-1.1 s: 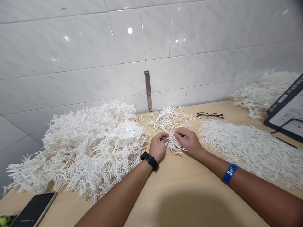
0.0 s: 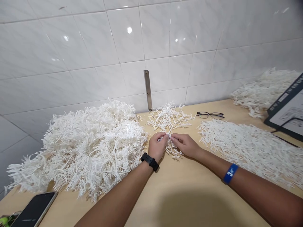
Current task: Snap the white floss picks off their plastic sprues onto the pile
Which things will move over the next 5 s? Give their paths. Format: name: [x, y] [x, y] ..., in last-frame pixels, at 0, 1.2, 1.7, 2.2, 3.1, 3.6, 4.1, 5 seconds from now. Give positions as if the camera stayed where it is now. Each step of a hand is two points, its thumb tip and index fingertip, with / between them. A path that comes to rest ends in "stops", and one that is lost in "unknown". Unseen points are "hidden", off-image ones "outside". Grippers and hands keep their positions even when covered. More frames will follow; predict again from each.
white branched plastic sprue: [173, 147] [170, 157] [171, 155] [173, 156] [172, 155] [170, 151] [171, 151] [172, 155]
left hand: [168, 136]/[168, 136] [178, 146]/[175, 152] [179, 143]/[179, 149] [177, 145]/[173, 149] [178, 143]/[170, 148] [172, 137]/[169, 145] [172, 137]/[170, 145] [173, 140]/[170, 147]
right hand: [171, 139]/[173, 145] [175, 143]/[182, 152] [174, 138]/[179, 147] [174, 138]/[177, 147] [180, 129]/[185, 138] [198, 124]/[198, 129] [191, 122]/[189, 125] [170, 144]/[173, 149]

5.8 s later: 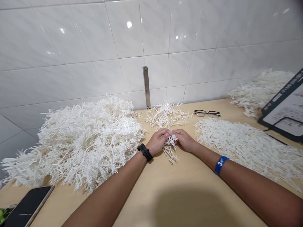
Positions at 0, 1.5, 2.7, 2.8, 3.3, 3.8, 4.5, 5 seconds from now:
white branched plastic sprue: [171, 146] [181, 158] [181, 162] [181, 162] [183, 162] [182, 158] [182, 155] [181, 158]
left hand: [170, 134]/[171, 139] [180, 145]/[172, 152] [185, 148]/[177, 157] [184, 147]/[178, 156] [186, 150]/[180, 159] [184, 146]/[179, 156] stops
right hand: [169, 133]/[174, 141] [181, 140]/[187, 150] [181, 139]/[187, 149] [181, 138]/[187, 148] [192, 127]/[193, 139] [203, 129]/[198, 130] [183, 139]/[182, 144] [181, 141]/[181, 148]

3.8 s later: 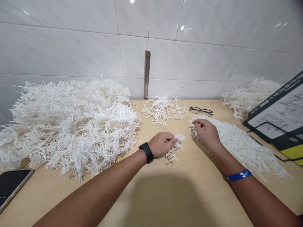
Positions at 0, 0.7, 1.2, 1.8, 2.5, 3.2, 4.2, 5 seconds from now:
white branched plastic sprue: [174, 149] [174, 147] [173, 149] [173, 148] [171, 150] [167, 154] [170, 155] [168, 148]
right hand: [196, 124]/[192, 125] [178, 131]/[175, 136] [176, 133]/[174, 140] [197, 125]/[192, 118] [176, 134]/[181, 144] [176, 137]/[182, 148] [177, 136]/[182, 147] [202, 116]/[210, 129]

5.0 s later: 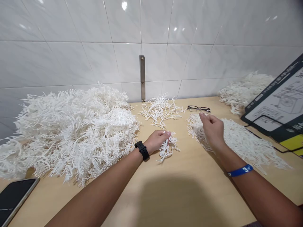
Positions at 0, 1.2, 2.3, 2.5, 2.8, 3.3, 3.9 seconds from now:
white branched plastic sprue: [168, 148] [169, 150] [169, 153] [170, 151] [169, 150] [170, 150] [172, 154]
left hand: [173, 132]/[168, 142] [176, 135]/[169, 144] [177, 139]/[170, 146] [176, 137]/[170, 144] [175, 135]/[170, 143] [176, 134]/[171, 143] [179, 138]/[171, 148]
right hand: [199, 115]/[208, 127] [186, 122]/[186, 137] [181, 137]/[186, 145] [194, 121]/[195, 132] [200, 117]/[192, 117] [173, 139]/[179, 146] [175, 136]/[180, 145]

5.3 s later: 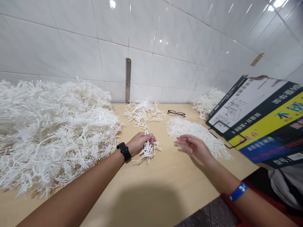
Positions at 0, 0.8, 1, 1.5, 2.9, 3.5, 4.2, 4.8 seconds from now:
white branched plastic sprue: [148, 150] [148, 146] [147, 143] [148, 145] [159, 134] [158, 120] [159, 137] [158, 136]
left hand: [155, 135]/[152, 144] [152, 129]/[151, 138] [148, 125]/[150, 135] [150, 129]/[150, 128] [158, 138]/[157, 129] [145, 124]/[147, 129] [151, 129]/[151, 134] [153, 131]/[152, 133]
right hand: [186, 137]/[181, 136] [154, 131]/[152, 138] [152, 138]/[149, 136] [151, 140]/[149, 136] [158, 134]/[158, 135] [171, 125]/[171, 128] [161, 128]/[159, 131] [157, 134]/[156, 129]

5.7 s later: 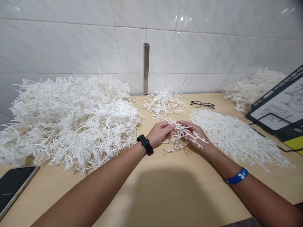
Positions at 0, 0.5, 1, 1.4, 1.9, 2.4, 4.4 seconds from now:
white branched plastic sprue: [181, 136] [181, 139] [180, 141] [182, 142] [187, 149] [188, 133] hidden
left hand: [177, 125]/[174, 130] [177, 130]/[176, 138] [178, 130]/[176, 136] [176, 129]/[174, 137] [178, 130]/[172, 137] [173, 123]/[174, 130] [208, 194]/[194, 187]
right hand: [179, 130]/[176, 124] [177, 131]/[176, 133] [174, 138]/[176, 139] [176, 135]/[177, 141] [177, 138]/[181, 144] [195, 118]/[193, 127] [119, 98]/[121, 103]

